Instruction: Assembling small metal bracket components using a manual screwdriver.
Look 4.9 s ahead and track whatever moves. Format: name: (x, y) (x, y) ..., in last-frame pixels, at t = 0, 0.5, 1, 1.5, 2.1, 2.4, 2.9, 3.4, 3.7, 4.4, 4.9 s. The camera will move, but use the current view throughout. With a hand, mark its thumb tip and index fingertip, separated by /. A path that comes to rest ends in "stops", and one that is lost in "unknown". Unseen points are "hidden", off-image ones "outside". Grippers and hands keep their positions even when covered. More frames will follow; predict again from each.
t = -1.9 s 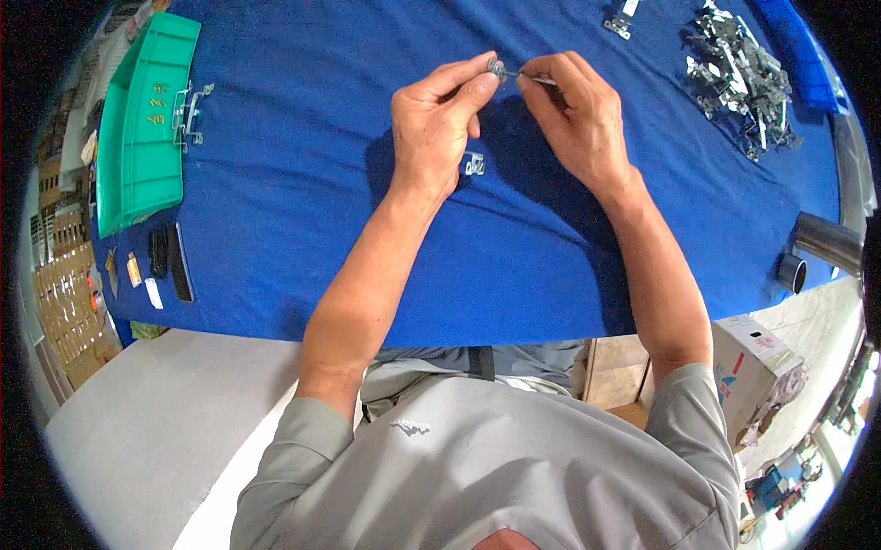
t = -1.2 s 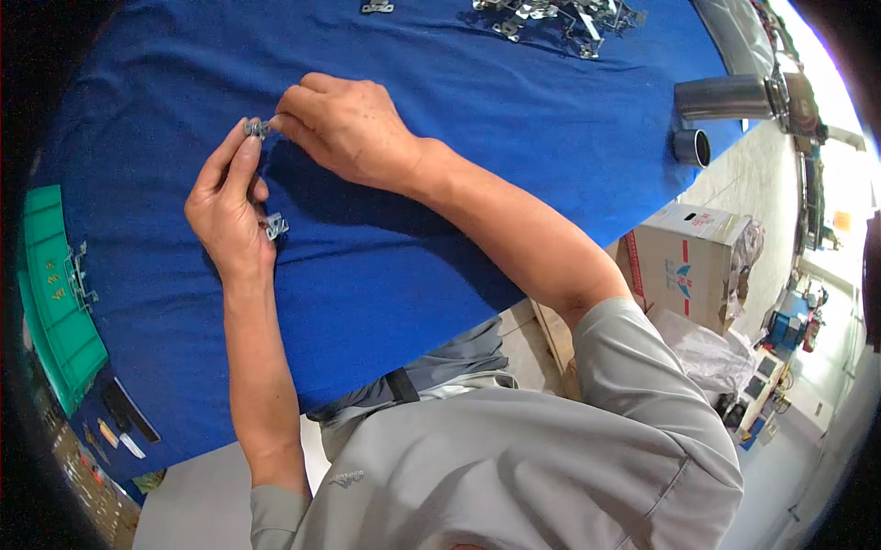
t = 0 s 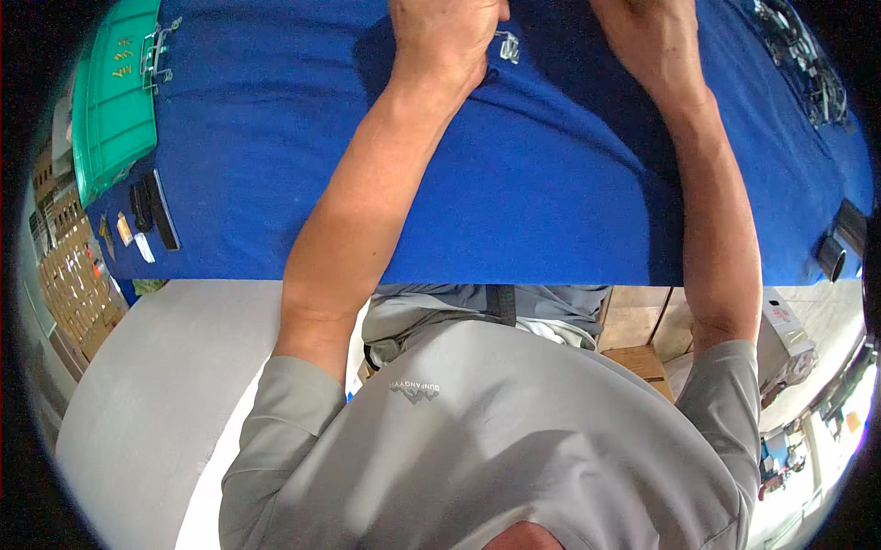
bent silver metal bracket: (507, 27) (510, 30) (512, 32) (515, 32) (515, 34) (511, 34) outside (500, 0) (499, 1) (499, 2) outside

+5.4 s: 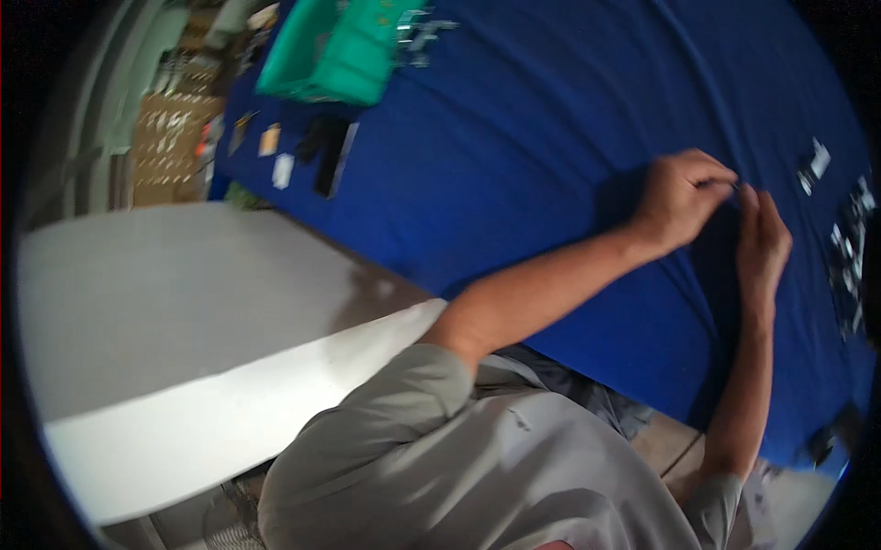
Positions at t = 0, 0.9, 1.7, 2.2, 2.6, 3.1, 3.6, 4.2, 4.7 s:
bent silver metal bracket: (731, 188) (683, 195) stops
small thin screwdriver: hidden (733, 196) (730, 192) (727, 186) (722, 182) (717, 179) (730, 192) stops
left hand: (725, 186)/(731, 177) (702, 173)/(706, 159) (701, 171)/(705, 158) (703, 172)/(706, 159) (703, 174)/(707, 158) (703, 174)/(707, 160) (701, 171)/(705, 157) (703, 175)/(712, 163) (703, 176)/(711, 162)
right hand: (746, 191)/(748, 210) (722, 180)/(727, 193) (721, 180)/(726, 197) (724, 180)/(731, 194) (719, 182)/(727, 192) (715, 184)/(724, 199) (724, 181)/(729, 202) (724, 185)/(731, 193) (718, 185)/(725, 192)

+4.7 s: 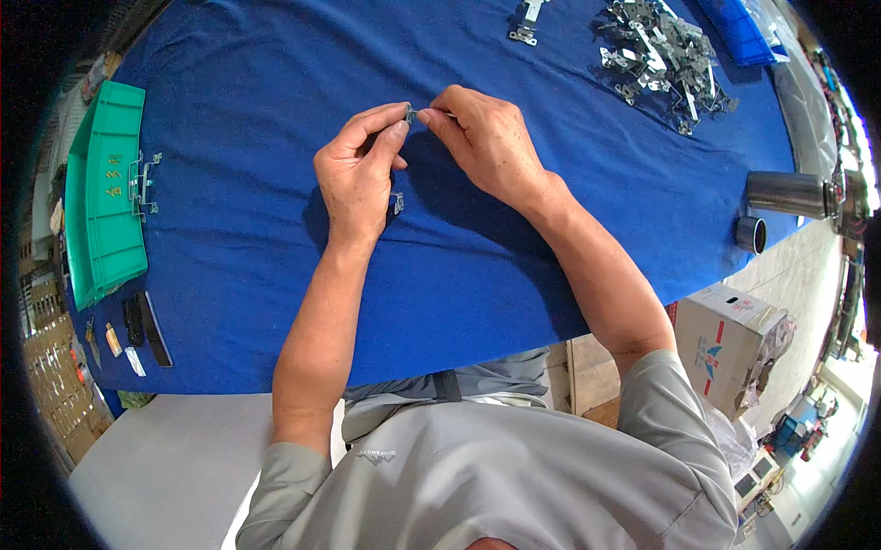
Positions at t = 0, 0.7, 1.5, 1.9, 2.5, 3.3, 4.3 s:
bent silver metal bracket: (399, 159) (398, 158) (397, 158) (407, 158) (402, 158) (434, 113) (413, 132)
small thin screwdriver: (442, 113) (426, 114) (421, 112) (426, 113) (427, 111) hidden hidden
left hand: (403, 125)/(404, 105) (403, 127)/(408, 110) (403, 121)/(405, 104) (412, 119)/(414, 104) (413, 119)/(417, 105) (423, 113)/(432, 100) (244, 209)/(235, 195)
right hand: (425, 119)/(443, 118) (422, 116)/(453, 126) (422, 118)/(451, 124) (429, 115)/(454, 119) (430, 118)/(456, 120) (458, 89)/(462, 118) (459, 105)/(474, 111)

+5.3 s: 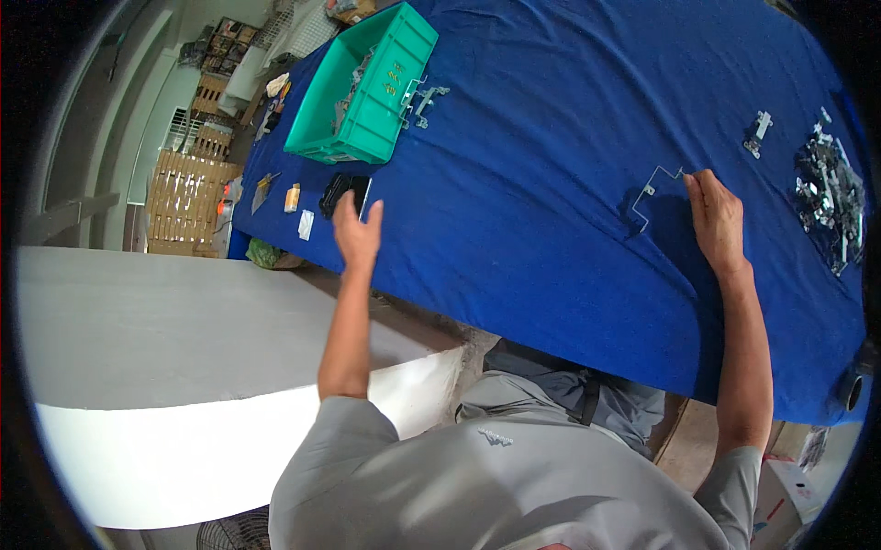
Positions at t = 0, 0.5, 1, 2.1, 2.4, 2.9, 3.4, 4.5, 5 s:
bent silver metal bracket: (647, 187) (662, 200) (665, 200) (693, 175) (696, 177) (712, 185) (681, 203) (643, 202) (642, 201)
left hand: (385, 202)/(357, 188) (686, 174)/(684, 160) (685, 175)/(686, 167) (692, 173)/(691, 166) (698, 174)/(698, 168) (710, 181)/(711, 177) (699, 178)/(702, 176) (657, 178)/(660, 172) (653, 176)/(657, 167)
right hand: (690, 180)/(701, 193) (693, 177)/(704, 192) (698, 178)/(706, 192) (708, 174)/(711, 184) (711, 177)/(723, 201) (724, 189)/(734, 204) (711, 190)/(724, 202) (674, 195)/(684, 202) (677, 197)/(688, 205)

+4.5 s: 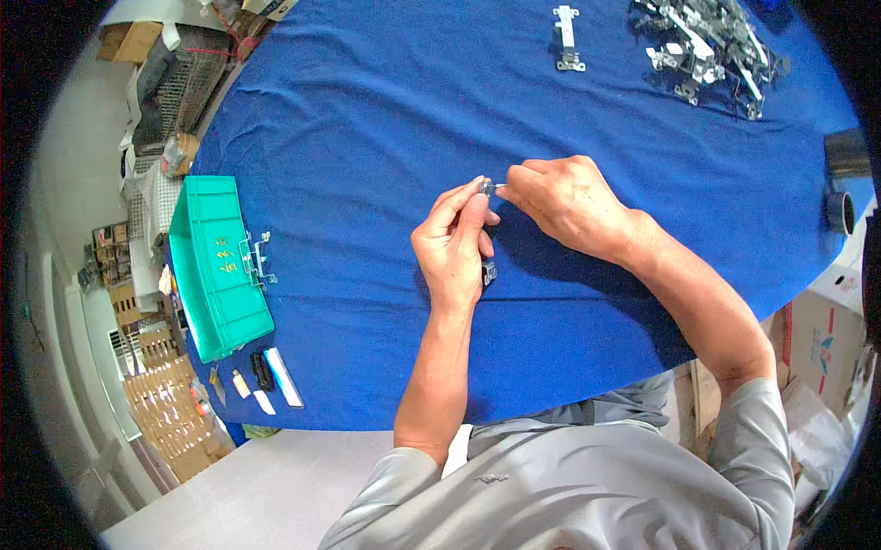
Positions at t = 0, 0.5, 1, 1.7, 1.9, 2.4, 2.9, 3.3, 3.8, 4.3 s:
bent silver metal bracket: (486, 230) (485, 229) (484, 224) (489, 229) (486, 234) (468, 236) (471, 237) (481, 232) (482, 228) (488, 204)
left hand: (484, 194)/(485, 179) (478, 194)/(478, 178) (482, 196)/(478, 177) (484, 196)/(485, 182) (483, 198)/(484, 185) (466, 200)/(470, 185) (470, 200)/(471, 188) (474, 199)/(476, 184) (476, 199)/(476, 181) (491, 203)/(489, 184)

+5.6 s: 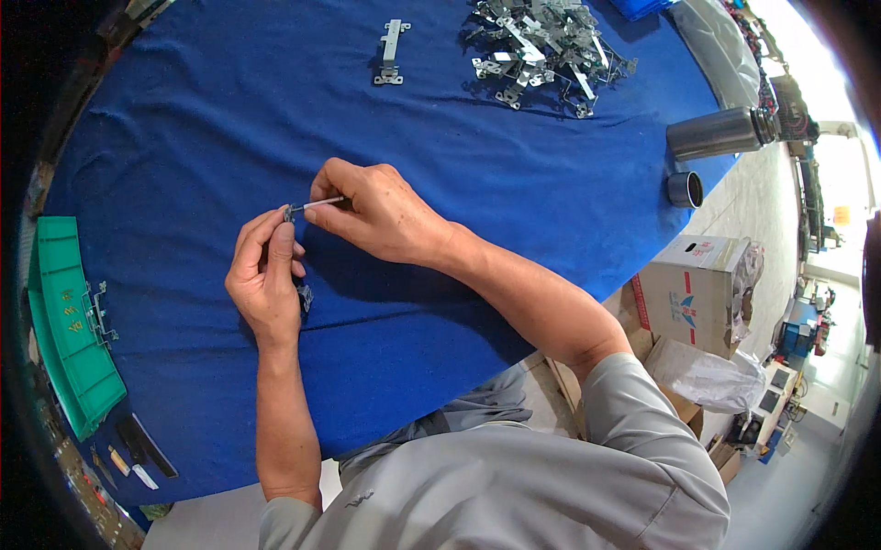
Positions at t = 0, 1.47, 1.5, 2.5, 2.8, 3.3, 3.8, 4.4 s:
bent silver metal bracket: (296, 254) (282, 206) (276, 210) (297, 258) stops
small thin screwdriver: (328, 201) (335, 172) (328, 186) (312, 205) (320, 200) hidden hidden hidden
left hand: (284, 225)/(287, 208) (232, 229)/(249, 184) (237, 226)/(241, 186) (281, 227)/(279, 202) (281, 226)/(278, 197) (280, 213)/(280, 187) stops
right hand: (305, 211)/(326, 205) (330, 181)/(336, 180) (326, 195)/(333, 191) (315, 212)/(322, 202) (314, 212)/(320, 197) (316, 199)/(320, 185) (318, 200)/(324, 189) (313, 203)/(328, 195)

